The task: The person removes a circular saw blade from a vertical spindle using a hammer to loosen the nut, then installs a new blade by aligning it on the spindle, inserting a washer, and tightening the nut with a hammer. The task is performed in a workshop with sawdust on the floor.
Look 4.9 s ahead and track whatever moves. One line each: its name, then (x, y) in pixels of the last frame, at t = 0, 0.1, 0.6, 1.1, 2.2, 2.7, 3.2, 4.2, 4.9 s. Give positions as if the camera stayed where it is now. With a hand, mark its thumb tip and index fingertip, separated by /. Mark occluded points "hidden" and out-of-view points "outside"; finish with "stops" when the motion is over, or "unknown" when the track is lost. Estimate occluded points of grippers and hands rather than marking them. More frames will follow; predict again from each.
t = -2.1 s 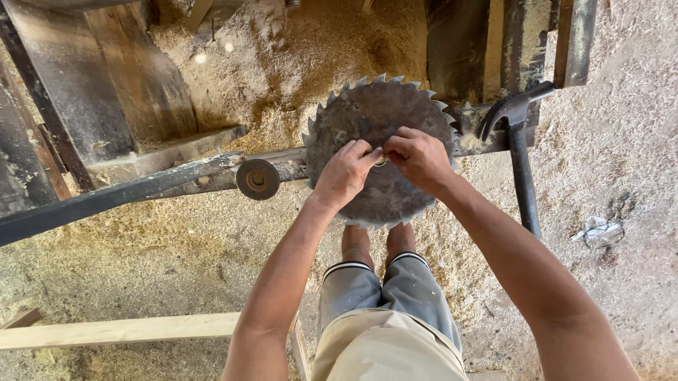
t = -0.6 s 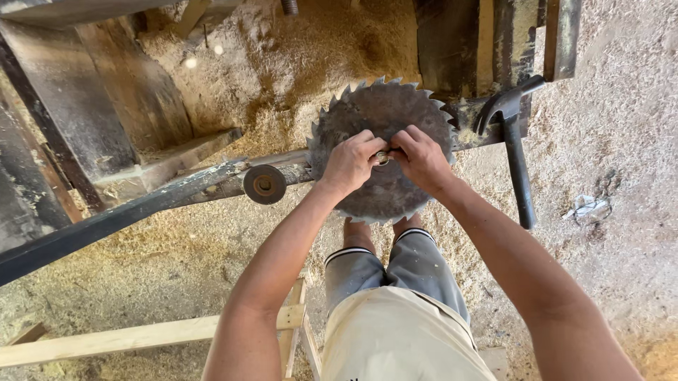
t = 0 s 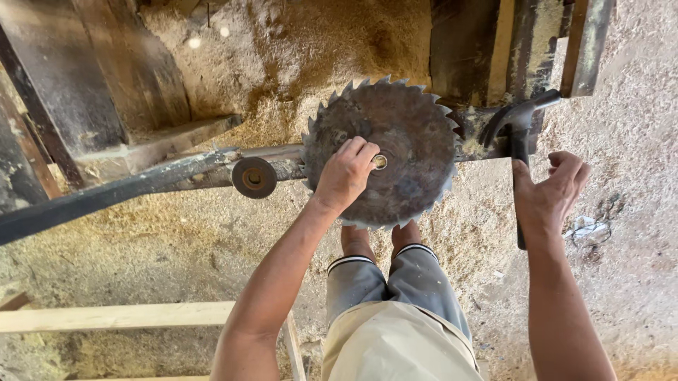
black claw hammer: (519, 146) (523, 146) (489, 204) (417, 204) (419, 194) (423, 190) (411, 186) (411, 182) (430, 205)
small metal bushing ring: (379, 162) (381, 161) (379, 162) (377, 164) (374, 167) (365, 176) (362, 178) (363, 174) (372, 172)
left hand: (375, 163)/(376, 150) (376, 162)/(373, 155) (377, 162)/(369, 154) (373, 158)/(370, 149) (365, 154)/(368, 151) (369, 176)/(351, 186) (369, 173)/(355, 183) (368, 166)/(354, 187) (373, 146)/(355, 148)
right hand: (519, 167)/(553, 158) (513, 168)/(544, 155) (479, 210)/(475, 212) (416, 220)/(430, 203) (415, 205)/(432, 199) (417, 205)/(431, 190) (410, 196)/(426, 191) (407, 193)/(422, 189) (423, 218)/(433, 208)

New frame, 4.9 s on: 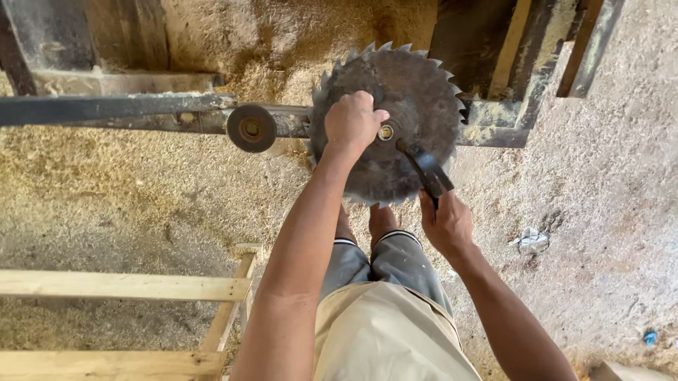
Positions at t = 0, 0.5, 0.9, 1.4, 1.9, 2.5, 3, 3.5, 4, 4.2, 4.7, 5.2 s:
black claw hammer: (432, 180) (430, 188) (412, 176) (412, 177) (421, 174) (457, 178) (459, 181) (422, 157) (466, 171) (482, 204) (516, 131) (507, 126)
rusty circular saw blade: (387, 125) (395, 129) (391, 134) (391, 133) (391, 126) (395, 132) (395, 119) (391, 125) (390, 117) (386, 119) (381, 111) (382, 111)
left hand: (386, 114)/(368, 114) (377, 154)/(357, 147) (377, 155)/(358, 146) (375, 154)/(360, 144) (376, 154)/(359, 142) (380, 146)/(359, 144) (349, 82)/(340, 87) (390, 174)/(367, 133) (387, 204)/(375, 146) (362, 187)/(381, 150) (358, 183)/(377, 156) (334, 151)/(334, 118)
right hand: (424, 192)/(435, 183) (417, 204)/(432, 194) (407, 186)/(423, 183) (408, 190)/(422, 191) (415, 192)/(431, 189) (441, 186)/(454, 178) (444, 193)/(455, 179) (413, 168)/(428, 170) (453, 184)/(459, 175) (468, 210)/(474, 203) (502, 141)/(522, 135) (456, 177)/(457, 172)

